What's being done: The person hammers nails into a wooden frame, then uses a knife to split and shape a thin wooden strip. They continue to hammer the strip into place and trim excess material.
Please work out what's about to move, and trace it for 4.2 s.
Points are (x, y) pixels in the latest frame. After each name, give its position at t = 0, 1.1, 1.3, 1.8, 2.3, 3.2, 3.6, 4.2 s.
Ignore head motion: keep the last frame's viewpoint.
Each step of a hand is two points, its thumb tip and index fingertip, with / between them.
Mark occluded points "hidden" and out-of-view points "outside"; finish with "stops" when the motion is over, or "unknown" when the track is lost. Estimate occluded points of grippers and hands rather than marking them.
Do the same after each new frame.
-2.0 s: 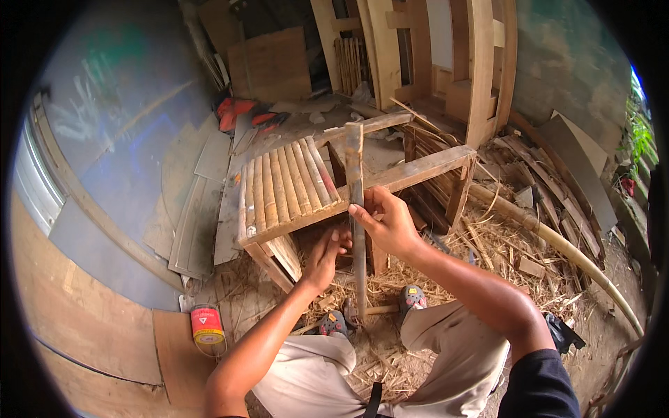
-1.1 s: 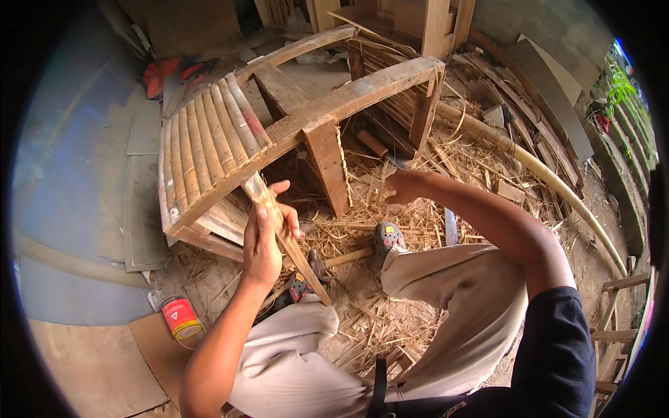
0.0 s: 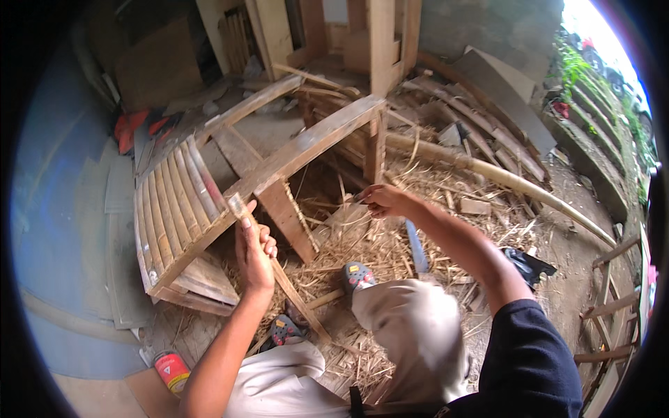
thin bamboo strip: (277, 270) (266, 276) (281, 273) (276, 303) (252, 298) (239, 277) (255, 220) (248, 210)
machete with wooden handle: (358, 199) (367, 317) (357, 359) (269, 277) (216, 282) (198, 229) (284, 167) (378, 146)
left hand: (245, 216)/(256, 204) (300, 228)/(290, 210) (315, 237)/(307, 221) (297, 251)/(281, 268) (258, 242)/(252, 246) (203, 206)/(233, 217) (244, 253)/(252, 258) (271, 301)/(273, 273)
right hand: (363, 201)/(359, 198) (297, 202)/(287, 216) (292, 215)/(285, 233) (372, 148)/(382, 129) (255, 234)/(263, 266) (213, 227)/(223, 208) (275, 169)/(279, 170) (351, 125)/(352, 131)

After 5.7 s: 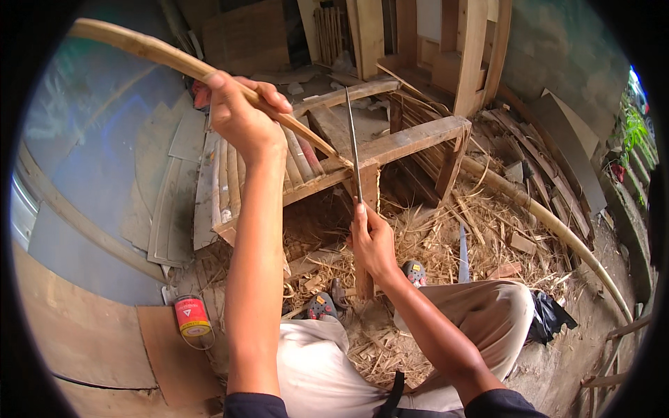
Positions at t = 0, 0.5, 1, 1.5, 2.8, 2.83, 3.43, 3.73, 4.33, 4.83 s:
thin bamboo strip: (246, 94) (254, 91) (284, 95) (275, 91) (259, 109) (258, 109) (271, 103) (271, 103) (261, 100) (260, 103)
machete with wooden handle: (359, 188) (360, 191) (364, 180) (374, 200) (362, 204) (362, 204) (364, 194) (365, 197) (361, 203) (359, 202)
left hand: (197, 79)/(252, 89) (219, 63)/(265, 86) (259, 53)/(290, 89) (233, 47)/(276, 75) (209, 85)/(260, 102) (209, 85)/(259, 102) (225, 76)/(272, 97) stops
right hand: (361, 205)/(351, 216) (362, 201)/(355, 210) (364, 204)/(352, 210) (377, 215)/(367, 229) (366, 217)/(359, 231) (366, 216)/(359, 230) (366, 211)/(355, 222) (365, 209)/(358, 228) (359, 217)/(358, 236) (364, 212)/(363, 231)

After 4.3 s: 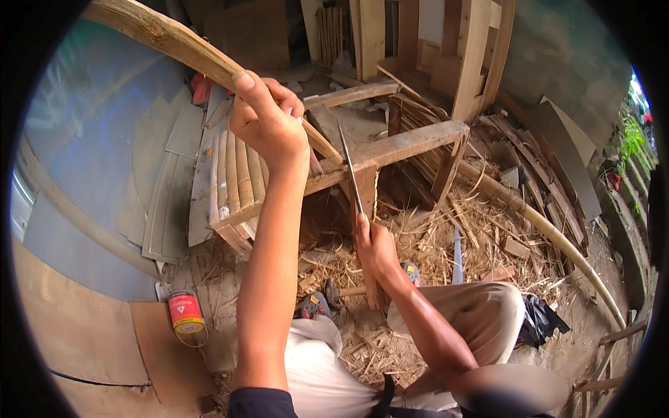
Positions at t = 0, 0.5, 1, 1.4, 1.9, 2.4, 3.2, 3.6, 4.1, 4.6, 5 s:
thin bamboo strip: (267, 98) (265, 101) (261, 93) (270, 92) (269, 96) (264, 95) (242, 127) (272, 109) (241, 98) (379, 175) (376, 179)
machete with wooden handle: (359, 204) (357, 203) (360, 208) (358, 213) (349, 201) (357, 184) (401, 171) (413, 185) (383, 194) (414, 176) (409, 158)
left hand: (230, 74)/(279, 101) (229, 74)/(276, 99) (214, 81)/(276, 103) (228, 51)/(266, 63) (252, 65)/(274, 94) (254, 67)/(275, 97) (189, 105)/(223, 108) (280, 120)/(318, 122) (245, 124)/(286, 128) (320, 198)/(359, 242) (332, 235)/(353, 268)
right hand: (356, 218)/(355, 236) (361, 213)/(360, 232) (364, 217)/(360, 240) (365, 220)/(351, 241) (349, 214)/(344, 240) (352, 210)/(342, 229) (374, 194)/(387, 194) (378, 209)/(380, 204) (356, 223)/(364, 217) (376, 185)/(386, 185) (377, 168)/(383, 163)

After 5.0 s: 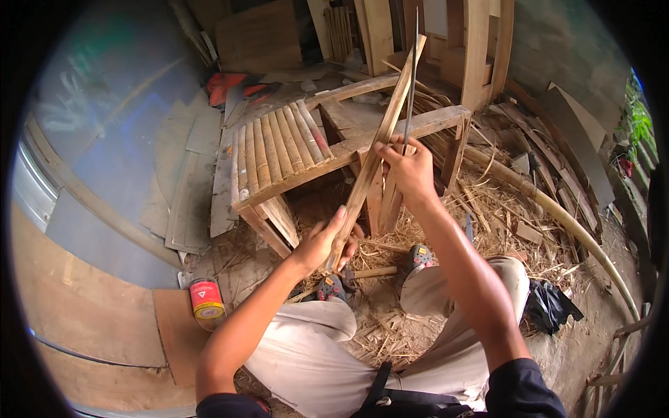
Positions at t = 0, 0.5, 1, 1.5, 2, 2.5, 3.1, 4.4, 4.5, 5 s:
thin bamboo strip: (376, 155) (362, 132) (358, 118) (348, 148) (387, 168) (348, 143) (340, 157) (360, 176) (346, 173) (275, 136)
machete with wooden handle: (406, 136) (369, 133) (326, 222) (400, 136) (435, 142) (485, 141) (340, 252) (400, 181) (377, 198) (405, 201)
left hand: (338, 204)/(359, 236) (320, 197)/(337, 221) (313, 193)/(334, 221) (306, 216)/(324, 243) (324, 227)/(332, 259) (305, 215)/(322, 242) (348, 253)/(354, 233) (346, 267)/(354, 256) (337, 250)/(342, 241) (202, 155)/(220, 167)
right hand: (377, 146)/(384, 143) (381, 167)/(390, 157) (360, 218)/(363, 195) (417, 152)/(429, 147) (445, 156)/(453, 152) (478, 154)/(485, 156) (374, 259)/(376, 234) (419, 204)/(423, 196) (405, 219)/(410, 206) (400, 225)/(409, 232)

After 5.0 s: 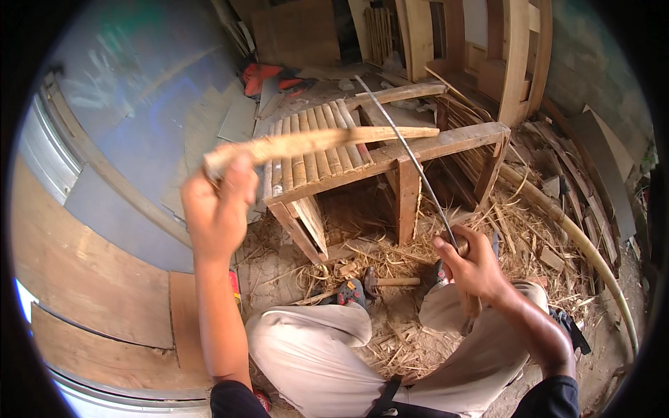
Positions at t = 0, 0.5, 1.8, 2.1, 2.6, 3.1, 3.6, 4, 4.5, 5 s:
thin bamboo strip: (324, 139) (306, 208) (388, 242) (385, 245) (383, 235) (375, 238) (372, 247) stops
machete with wooden handle: (443, 217) (430, 244) (402, 265) (394, 276) (392, 284) (380, 284) (358, 287) (355, 285) (374, 273) (354, 277)
left hand: (243, 151)/(261, 164) (237, 67)/(287, 83) (375, 232)/(379, 222) (353, 225)/(357, 215) (344, 201)/(342, 195) (343, 207)/(328, 218) (339, 236)/(334, 244) (335, 229)/(327, 258) (331, 228)/(323, 257) (331, 239)/(328, 245)
right hand: (436, 242)/(442, 249) (442, 263)/(421, 289) (406, 274)/(397, 304) (399, 287)/(389, 314) (394, 293)/(386, 317) (384, 298)/(377, 317) (360, 301)/(359, 318) (359, 299)/(359, 315) (371, 280)/(365, 300) (362, 291)/(361, 306)

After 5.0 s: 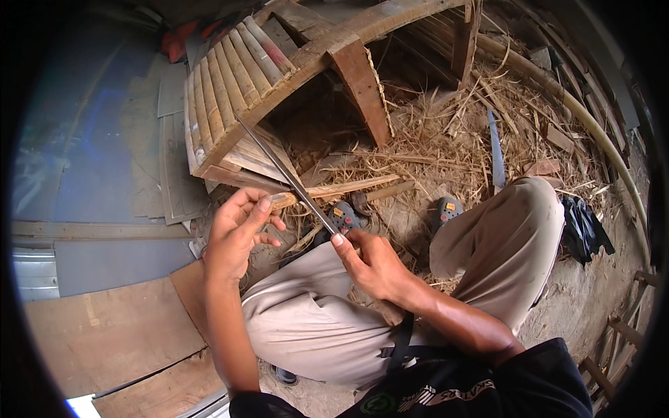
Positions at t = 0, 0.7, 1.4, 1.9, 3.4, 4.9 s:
thin bamboo strip: (326, 190) (338, 190) (331, 179) (327, 172) (345, 181) (327, 167)
machete with wooden handle: (324, 222) (336, 211) (359, 203) (377, 205) (312, 212) (327, 222)
left hand: (266, 198)/(270, 202) (264, 197)/(266, 200) (251, 175)/(256, 176) (246, 163)/(251, 173) (279, 179)/(282, 191) (248, 151)/(252, 164)
right hand: (337, 241)/(347, 251) (344, 224)/(351, 244) (361, 217)/(372, 243) (375, 220)/(385, 254) (329, 236)/(333, 245) (347, 236)/(353, 250)

